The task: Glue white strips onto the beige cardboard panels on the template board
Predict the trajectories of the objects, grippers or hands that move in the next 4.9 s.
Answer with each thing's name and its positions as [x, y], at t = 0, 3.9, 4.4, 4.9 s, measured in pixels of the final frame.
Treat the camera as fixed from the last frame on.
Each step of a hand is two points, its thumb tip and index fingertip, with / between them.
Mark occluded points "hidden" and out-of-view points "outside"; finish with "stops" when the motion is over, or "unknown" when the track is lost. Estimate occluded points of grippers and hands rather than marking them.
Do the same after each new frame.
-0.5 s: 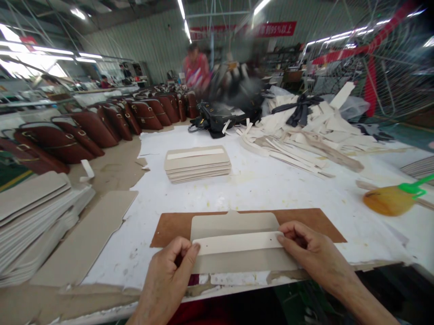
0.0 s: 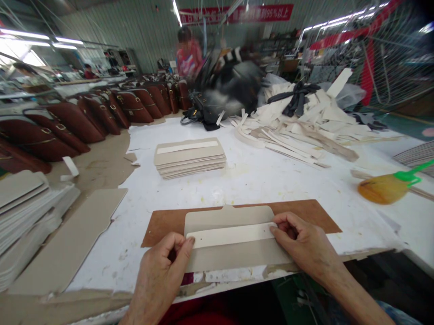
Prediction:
left hand: [190, 238]/[184, 259] [186, 245]/[188, 245] [201, 261]/[205, 241] [239, 301]/[220, 236]

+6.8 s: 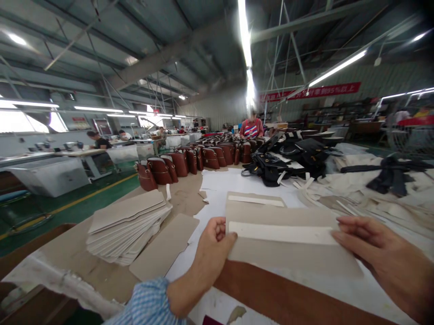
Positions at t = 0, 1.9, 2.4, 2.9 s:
white strip: [282, 233] [259, 202] stops
beige cardboard panel: [285, 236] [260, 205] stops
beige cardboard panel: [166, 245] [170, 239] [197, 227] outside
left hand: [237, 230]/[232, 224] [179, 259]/[176, 249] [169, 232]/[171, 239] [254, 322]/[254, 317]

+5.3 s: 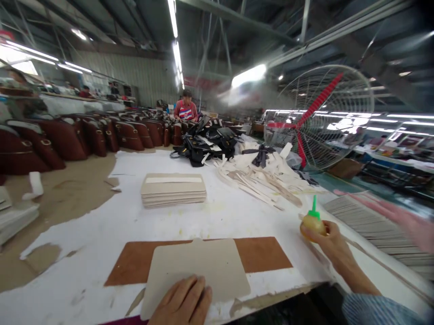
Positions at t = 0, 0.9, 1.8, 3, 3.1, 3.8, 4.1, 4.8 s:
yellow glue bottle with green nozzle: [313, 227] [285, 264] [269, 258] [259, 253] [258, 252] [262, 252] [260, 252] [259, 248]
right hand: [303, 222]/[313, 222] [280, 264]/[283, 247] [261, 256]/[267, 248] [250, 249]/[256, 250] [250, 246]/[255, 247] [253, 247]/[257, 248] [251, 249]/[256, 252] [249, 244]/[254, 246]

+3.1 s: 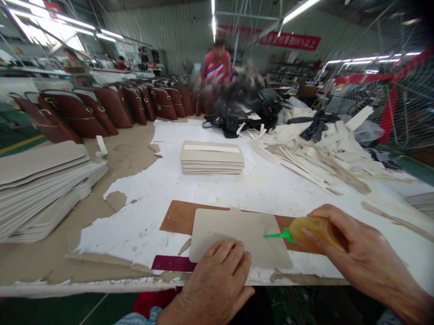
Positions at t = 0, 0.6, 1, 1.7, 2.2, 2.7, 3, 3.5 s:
yellow glue bottle with green nozzle: [315, 234] [320, 235] [317, 233] [315, 229] [317, 234] [286, 229] [259, 228] [241, 231]
left hand: [257, 291]/[251, 256] [257, 291]/[250, 257] [258, 291]/[251, 257] [256, 291]/[251, 257] [256, 291]/[251, 257] [198, 255]/[204, 254] stops
right hand: [305, 226]/[308, 227] [309, 227]/[310, 229] [304, 228]/[308, 232] [302, 223]/[306, 226] [309, 227]/[313, 224] [275, 219]/[280, 213] [250, 222]/[256, 217] [230, 226]/[235, 222]

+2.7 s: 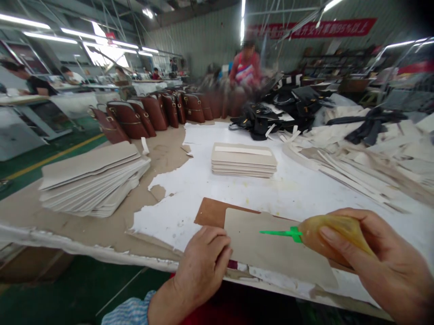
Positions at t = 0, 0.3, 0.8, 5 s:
yellow glue bottle with green nozzle: [332, 238] [296, 233] [277, 232] hidden
right hand: [320, 226]/[324, 221] [288, 225]/[294, 222] [268, 226]/[272, 224] [314, 140]/[317, 150]

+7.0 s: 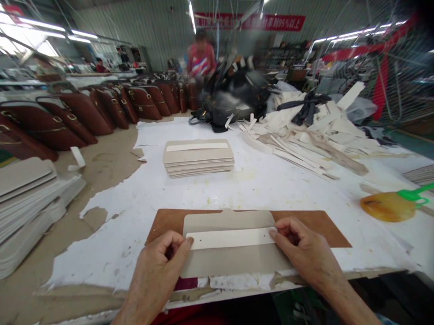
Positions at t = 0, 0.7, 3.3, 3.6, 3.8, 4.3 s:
left hand: [189, 237]/[181, 258] [190, 236]/[183, 257] [185, 243]/[185, 254] [184, 245]/[187, 245] [187, 245]/[193, 240] [205, 264]/[205, 241]

